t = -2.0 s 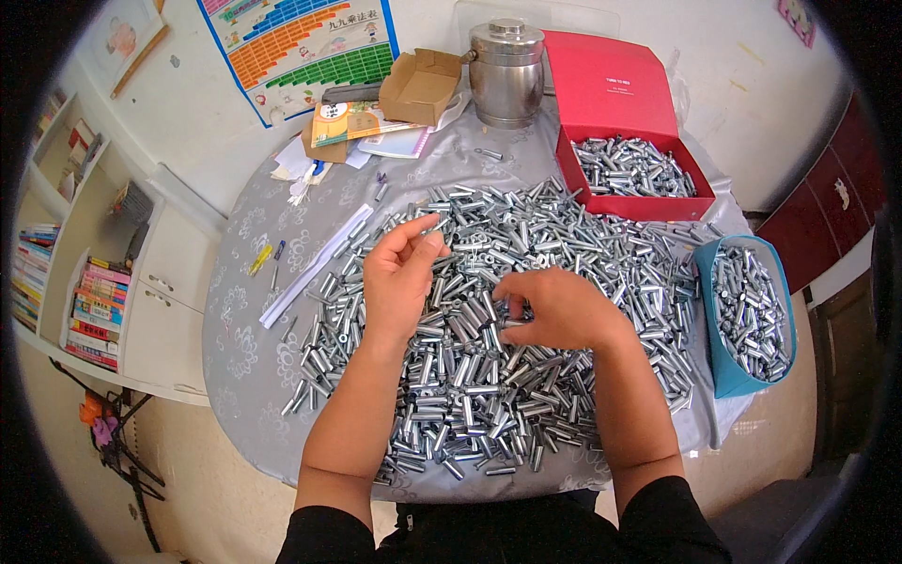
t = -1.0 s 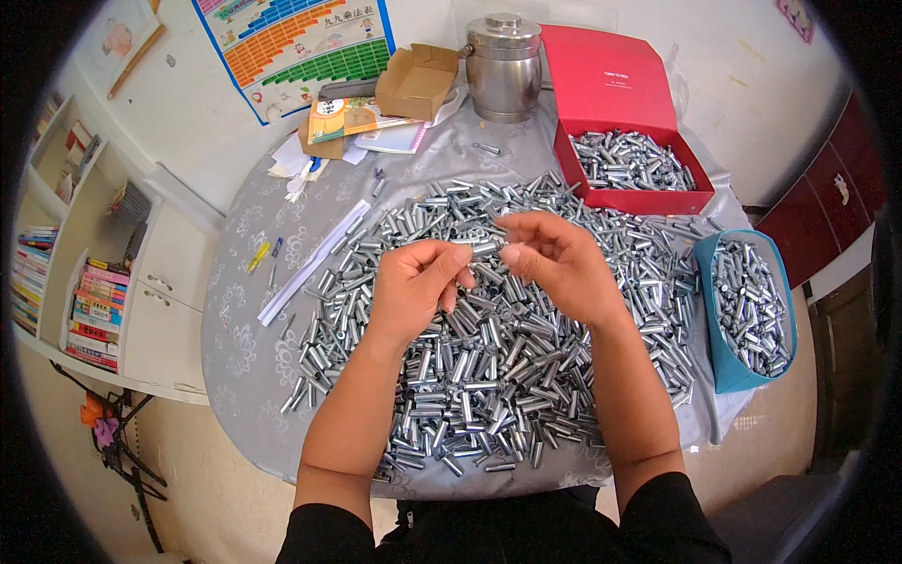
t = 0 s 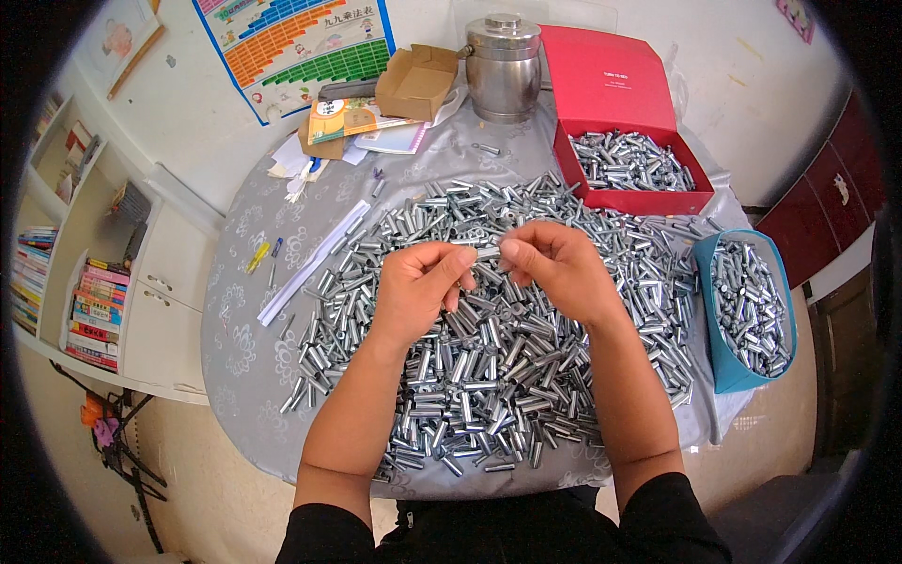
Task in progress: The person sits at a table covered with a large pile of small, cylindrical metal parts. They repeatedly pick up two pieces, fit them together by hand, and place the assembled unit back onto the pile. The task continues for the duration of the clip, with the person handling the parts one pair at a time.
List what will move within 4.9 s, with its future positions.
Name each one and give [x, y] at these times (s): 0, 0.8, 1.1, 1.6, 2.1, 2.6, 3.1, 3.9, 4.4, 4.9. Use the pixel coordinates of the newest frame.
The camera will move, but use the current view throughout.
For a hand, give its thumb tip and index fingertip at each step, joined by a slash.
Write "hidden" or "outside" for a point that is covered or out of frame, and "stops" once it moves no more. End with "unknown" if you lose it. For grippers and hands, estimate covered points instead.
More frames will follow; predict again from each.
silver expansion bolt: hidden hidden hidden hidden hidden hidden hidden [495, 280] [485, 254] [481, 249]
left hand: [468, 253]/[474, 263] [465, 249]/[472, 264] [464, 246]/[469, 267] [452, 237]/[460, 267] [458, 241]/[466, 260] [459, 247]/[470, 246] [432, 230]/[435, 212] [452, 241]/[458, 229] [466, 255]/[473, 249] [460, 248]/[468, 249]
right hand: [506, 255]/[502, 249] [506, 251]/[502, 241] [507, 247]/[502, 239] [510, 252]/[505, 218] [509, 255]/[506, 229] [502, 262]/[500, 251] [527, 322]/[535, 311] [512, 275]/[517, 269] [506, 250]/[503, 251] [499, 251]/[494, 248]

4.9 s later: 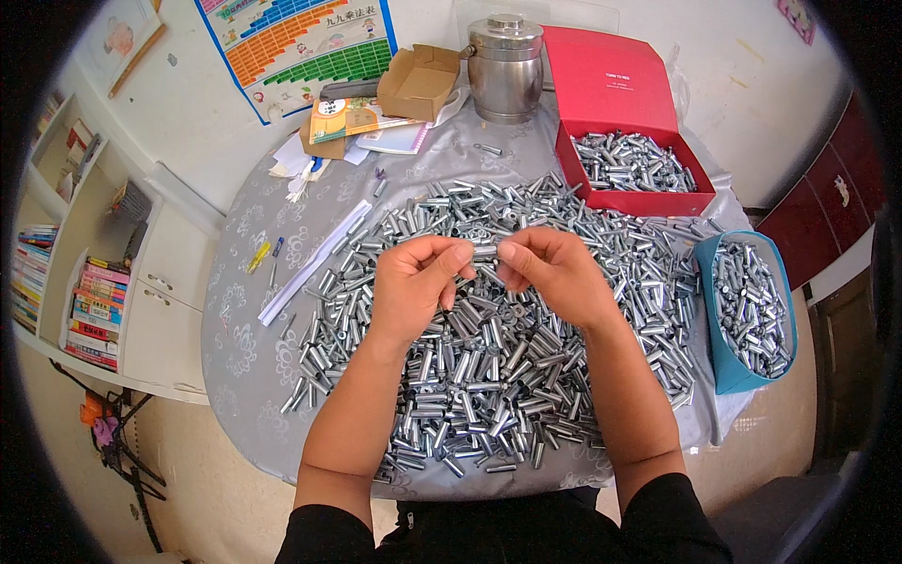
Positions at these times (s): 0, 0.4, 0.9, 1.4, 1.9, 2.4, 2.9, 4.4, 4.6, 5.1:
left hand: [463, 248]/[470, 249] [464, 246]/[471, 248] [466, 246]/[472, 247] [461, 244]/[468, 246] [461, 245]/[469, 245] [459, 243]/[466, 246] [460, 244]/[469, 241] [476, 262]/[482, 245] [465, 250]/[472, 242] [466, 250]/[474, 244]

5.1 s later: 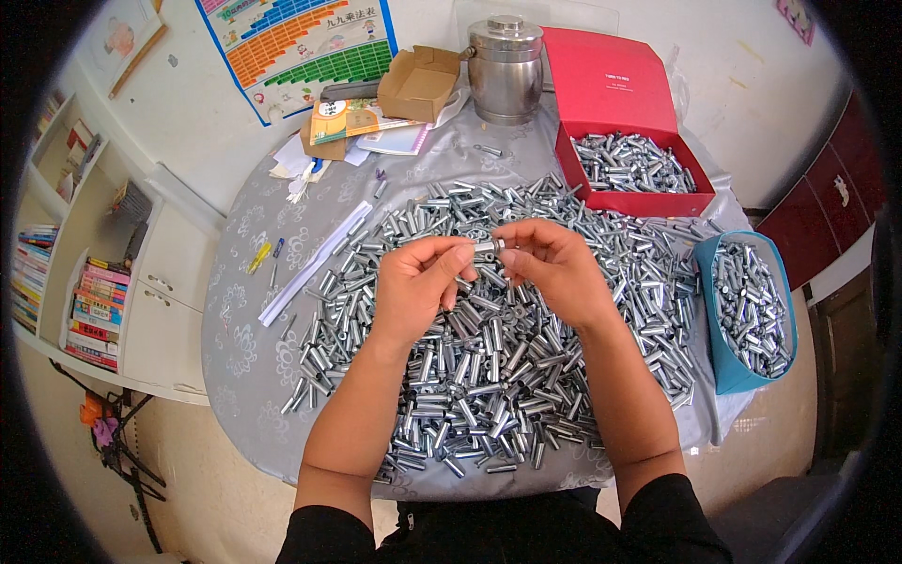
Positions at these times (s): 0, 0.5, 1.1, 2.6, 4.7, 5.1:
left hand: [466, 251]/[474, 245] [465, 249]/[473, 250] [462, 244]/[471, 248] [458, 246]/[466, 239] [464, 251]/[470, 250] [460, 243]/[465, 266]
right hand: [504, 248]/[499, 245] [505, 245]/[500, 244] [503, 243]/[499, 238] [508, 242]/[510, 225] [506, 249]/[499, 244] [500, 255]/[497, 250]

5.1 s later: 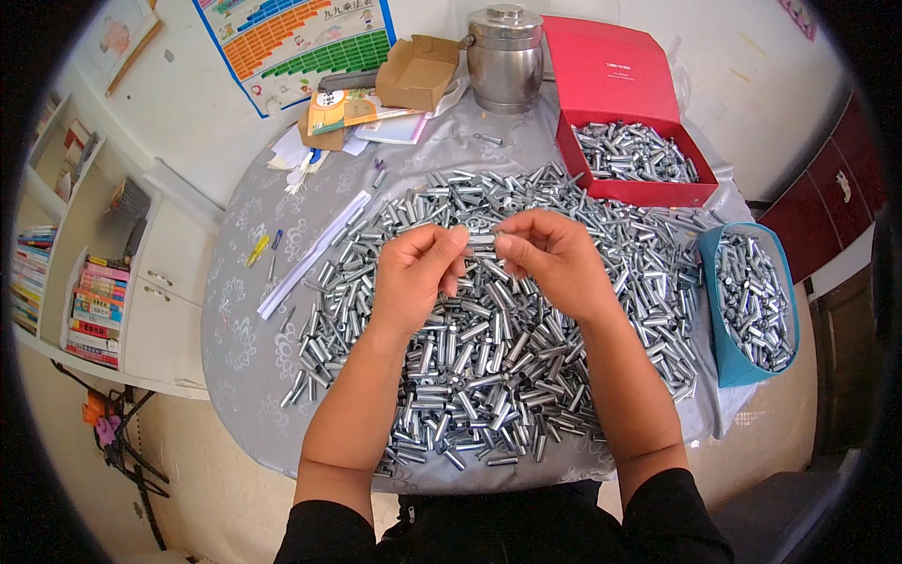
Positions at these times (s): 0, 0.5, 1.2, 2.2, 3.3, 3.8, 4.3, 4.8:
left hand: [459, 231]/[465, 255] [456, 229]/[464, 254] [458, 228]/[465, 252] [453, 225]/[462, 252] [387, 205]/[389, 192] [353, 203]/[353, 190] [452, 237]/[456, 221] [447, 228]/[452, 236]
right hand: [501, 244]/[497, 238] [499, 246]/[496, 231] [500, 242]/[497, 229] [509, 228]/[512, 204] [474, 297]/[464, 281] [459, 309]/[454, 291] [490, 242]/[491, 242] [495, 238]/[491, 232]

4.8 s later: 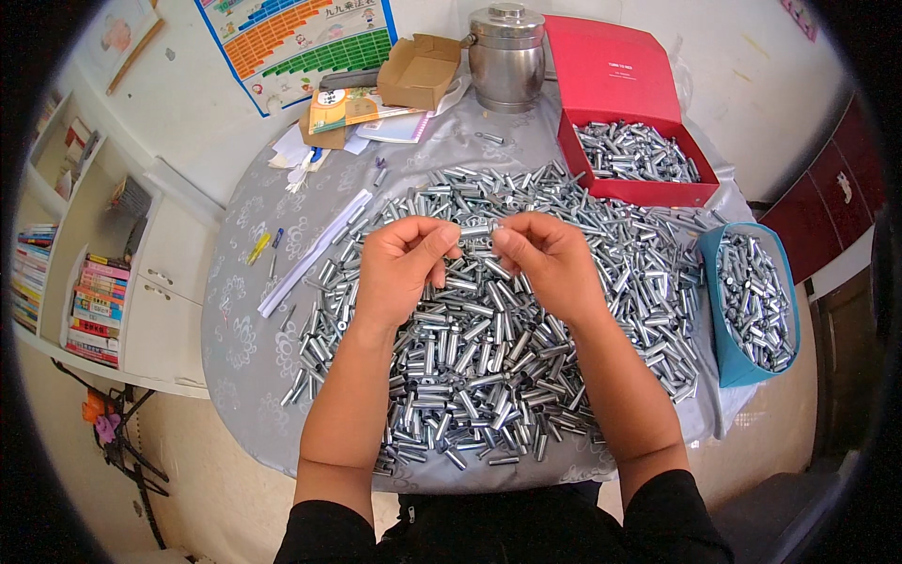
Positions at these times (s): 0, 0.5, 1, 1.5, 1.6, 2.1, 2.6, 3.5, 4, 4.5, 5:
silver expansion bolt: hidden hidden hidden hidden hidden hidden hidden hidden hidden [438, 306] [468, 246]
left hand: [449, 227]/[454, 235] [455, 231]/[459, 233] [455, 231]/[460, 231] [456, 230]/[461, 230] [455, 231]/[460, 231] [453, 229]/[459, 231] [450, 226]/[456, 234] [450, 227]/[460, 229] [426, 277]/[421, 267] [422, 313]/[420, 299] [451, 263]/[449, 248]
right hand: [497, 237]/[493, 231] [496, 238]/[494, 227] [500, 233]/[495, 226] [497, 238]/[495, 230] [498, 236]/[496, 227] [499, 235]/[495, 230] [493, 246]/[491, 234] [494, 248]/[495, 228] [518, 230]/[526, 203] [515, 228]/[520, 214] [495, 235]/[490, 252]

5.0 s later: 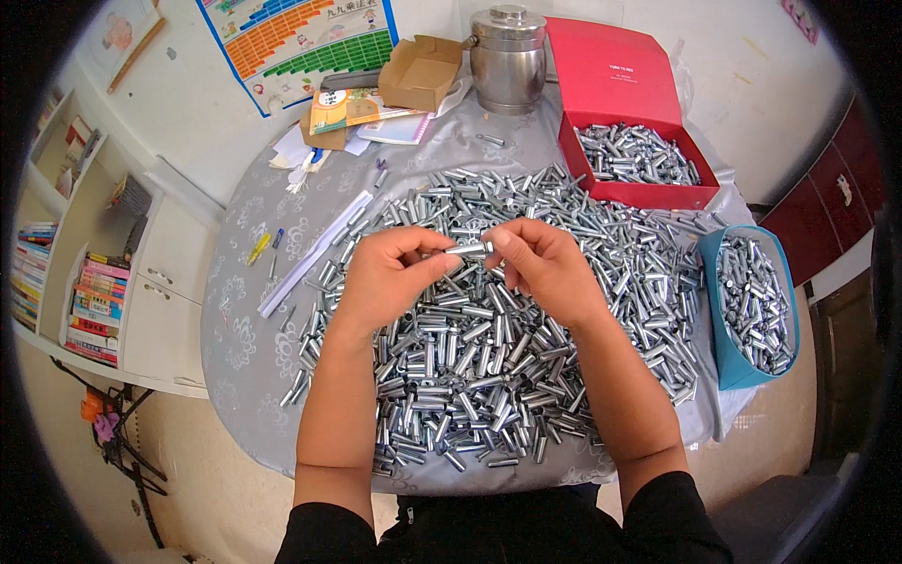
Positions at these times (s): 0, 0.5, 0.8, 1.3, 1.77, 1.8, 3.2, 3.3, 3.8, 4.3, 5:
silver expansion bolt: hidden hidden hidden hidden hidden hidden hidden hidden [453, 264] [475, 239] [475, 241]
left hand: [451, 265]/[449, 250] [456, 260]/[455, 248] [456, 257]/[455, 247] [456, 256]/[454, 247] [452, 249]/[453, 248] [452, 248]/[452, 249] [412, 340]/[409, 324] [413, 339]/[409, 326] [431, 270]/[428, 261] [453, 249]/[450, 243] [447, 238]/[452, 254]
right hand: [495, 237]/[490, 254] [494, 241]/[490, 238] [492, 247]/[490, 237] [497, 244]/[492, 237] [497, 243]/[494, 236] [496, 244]/[494, 237] [528, 223]/[537, 194] [529, 222]/[538, 194] [505, 229]/[501, 240] [500, 239]/[498, 251] [503, 235]/[498, 242]

